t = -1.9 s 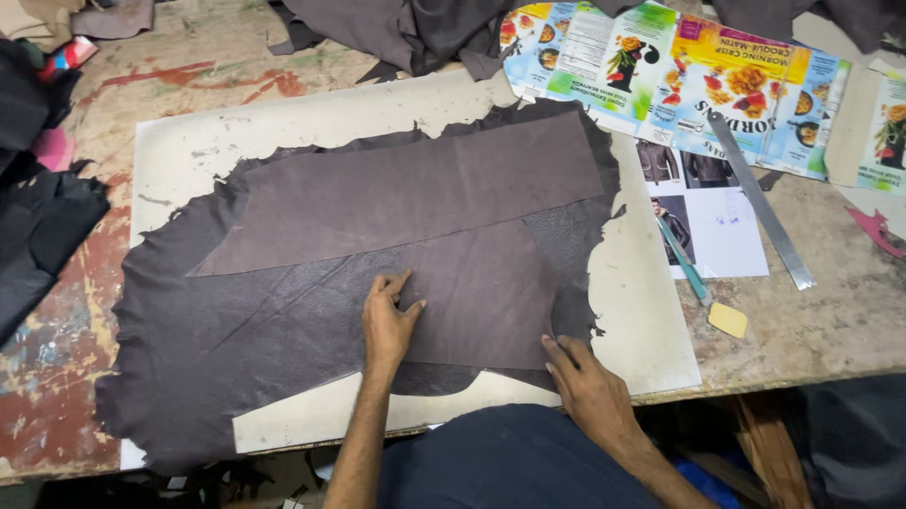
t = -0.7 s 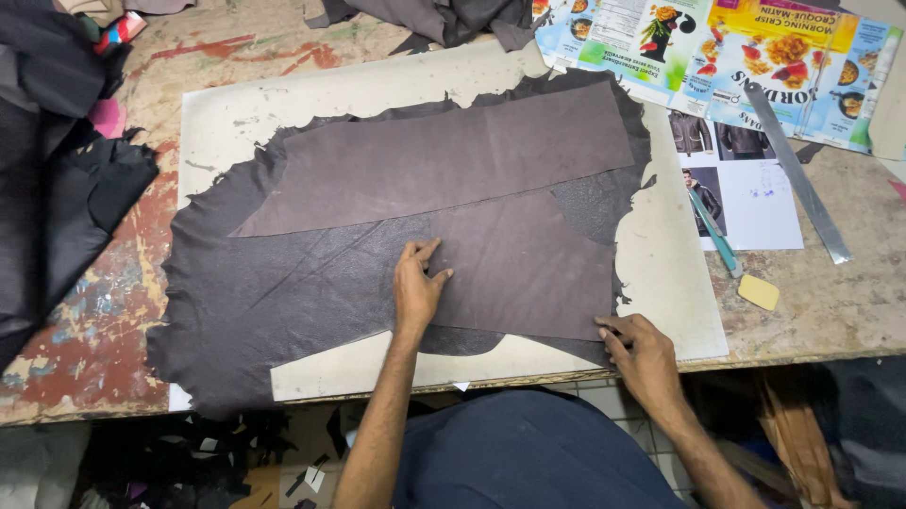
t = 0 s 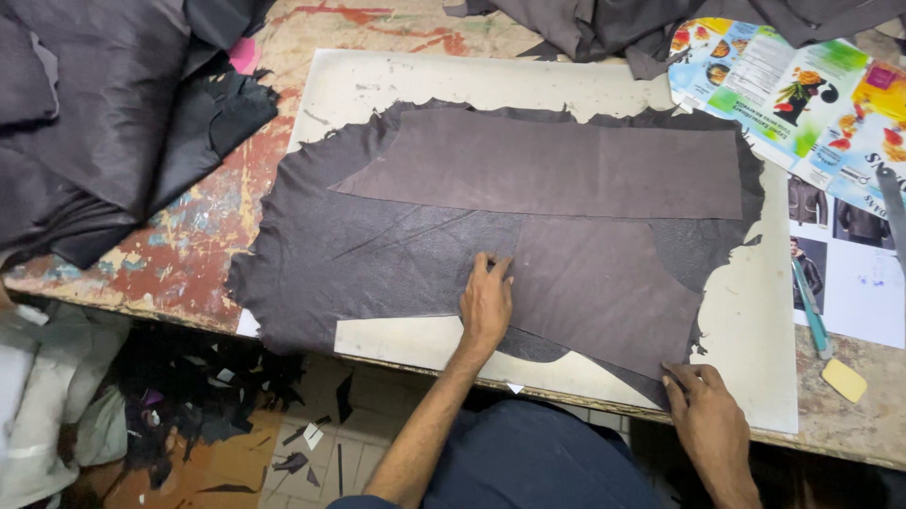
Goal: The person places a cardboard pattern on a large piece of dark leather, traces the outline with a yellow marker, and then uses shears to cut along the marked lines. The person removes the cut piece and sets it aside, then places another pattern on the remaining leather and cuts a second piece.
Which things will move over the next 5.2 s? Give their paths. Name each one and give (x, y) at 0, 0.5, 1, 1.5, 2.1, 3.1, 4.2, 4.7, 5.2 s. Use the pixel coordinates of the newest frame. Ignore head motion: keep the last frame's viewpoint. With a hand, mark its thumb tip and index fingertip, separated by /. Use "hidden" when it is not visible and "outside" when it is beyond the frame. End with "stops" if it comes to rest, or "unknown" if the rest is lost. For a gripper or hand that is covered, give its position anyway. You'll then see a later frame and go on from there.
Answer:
long grey-brown leather panel: (555, 168) (555, 168) (555, 168) (545, 160) (551, 156) (524, 166) (570, 166) (577, 179) (566, 176)
short grey-brown leather panel with curved cutout: (597, 293) (564, 265) stops
left hand: (510, 282)/(506, 260) (374, 271)/(345, 245) (321, 232)/(294, 209) (417, 131)/(406, 120) (405, 120)/(399, 122) (406, 137)/(394, 137) (436, 152)/(439, 143) (403, 100)/(373, 79) (394, 92)/(393, 86)
right hand: (666, 383)/(668, 370) (675, 387)/(683, 367) (710, 312)/(714, 292) (675, 204)/(694, 174) (680, 203)/(699, 185) (733, 169)/(747, 179) (693, 179)/(710, 171) (687, 173)/(716, 169) (667, 168)/(703, 138)

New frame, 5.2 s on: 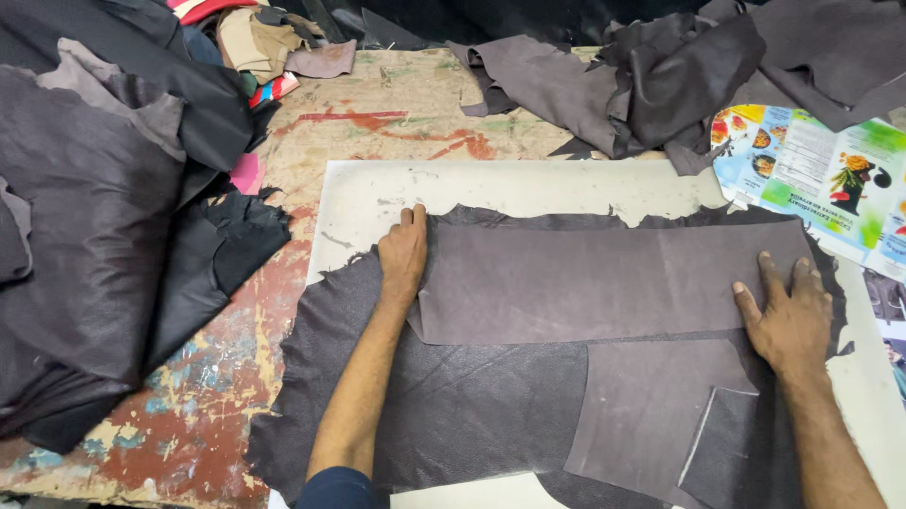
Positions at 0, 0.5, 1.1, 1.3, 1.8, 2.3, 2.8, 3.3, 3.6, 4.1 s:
long grey-brown leather panel: (606, 283) (577, 282) (578, 287) (572, 278) (566, 276) (573, 284) (577, 280) (592, 280) (581, 277) (581, 277)
short grey-brown leather panel with curved cutout: (662, 414) (662, 414) (662, 414) (662, 414) (662, 414) (662, 414) (662, 414) (662, 414) (654, 432) (656, 438)
left hand: (417, 222)/(415, 216) (406, 224)/(400, 221) (445, 274)/(430, 271) (440, 266)/(430, 269) (443, 267)/(432, 268) (442, 262)/(433, 265) (443, 262)/(433, 264) (443, 295)/(418, 275) (480, 321)/(467, 297) (641, 479)/(645, 416)
right hand: (736, 289)/(767, 254) (737, 296)/(769, 258) (790, 298)/(817, 298) (799, 297)/(817, 301) (796, 291)/(810, 279) (826, 303)/(836, 293) (827, 300)/(833, 290) (688, 435)/(685, 413) (672, 490)/(703, 460) outside/(764, 501)

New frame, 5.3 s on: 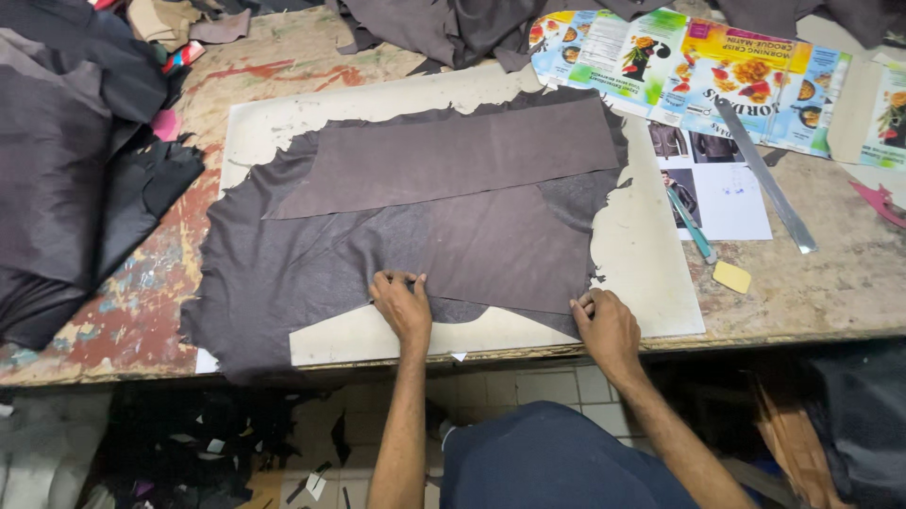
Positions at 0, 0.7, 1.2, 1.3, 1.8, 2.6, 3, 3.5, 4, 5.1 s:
teal-handled cutting knife: (689, 223) (689, 223) (673, 206) (671, 200) (601, 249) (583, 271) (579, 357) (617, 313) (537, 208) (545, 218)
left hand: (423, 279)/(411, 280) (434, 280)/(415, 271) (569, 287)/(574, 236) (571, 291)/(577, 233) (568, 312)/(574, 233) (561, 314)/(573, 238) (561, 319)/(570, 239) (554, 279)/(557, 223) (527, 254)/(517, 197) (524, 257)/(524, 194)
right hand: (573, 305)/(584, 311) (575, 310)/(587, 316) (682, 221)/(689, 212) (681, 214)/(686, 209) (608, 253)/(617, 256) (580, 290)/(585, 289) (576, 371)/(584, 370) (607, 321)/(615, 326) (533, 207)/(539, 198) (544, 229)/(545, 213)

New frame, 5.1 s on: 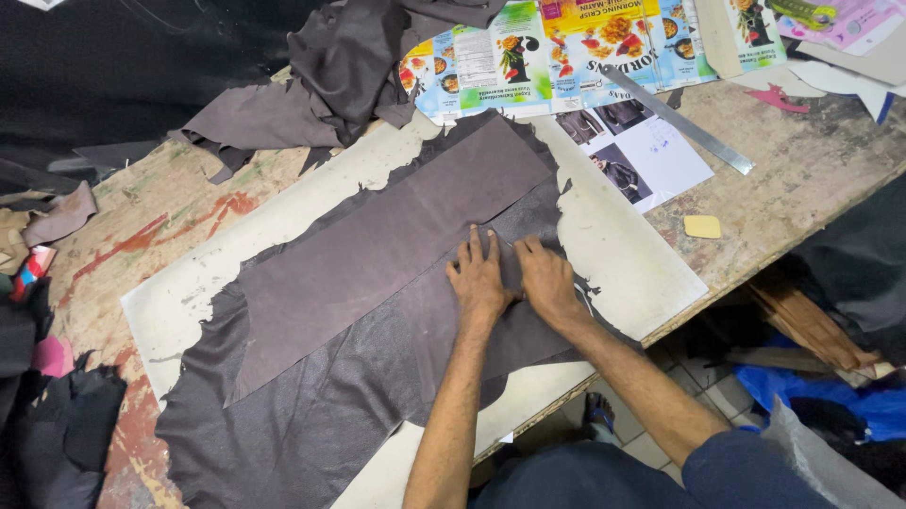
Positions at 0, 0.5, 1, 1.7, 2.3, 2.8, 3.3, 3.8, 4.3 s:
long grey-brown leather panel: (382, 243) (382, 243) (382, 243) (382, 243) (382, 243) (382, 243) (383, 228) (348, 254) (349, 259)
teal-handled cutting knife: (518, 247) (590, 247) (638, 321) (409, 276) (449, 246) (502, 210) (455, 319) (416, 309) (436, 398)
left hand: (519, 297)/(489, 236) (526, 301)/(488, 232) (492, 299)/(458, 263) (472, 327)/(423, 290) (468, 327)/(418, 291) (464, 329)/(419, 294) (422, 262)/(422, 260) (427, 262)/(450, 230) (465, 261)/(456, 254)
right hand: (527, 263)/(520, 247) (610, 251)/(585, 243) (668, 316)/(645, 304) (424, 271)/(410, 272) (471, 248)/(450, 243) (526, 211)/(507, 208) (458, 328)/(451, 304) (414, 314)/(409, 293) (432, 403)/(435, 377)

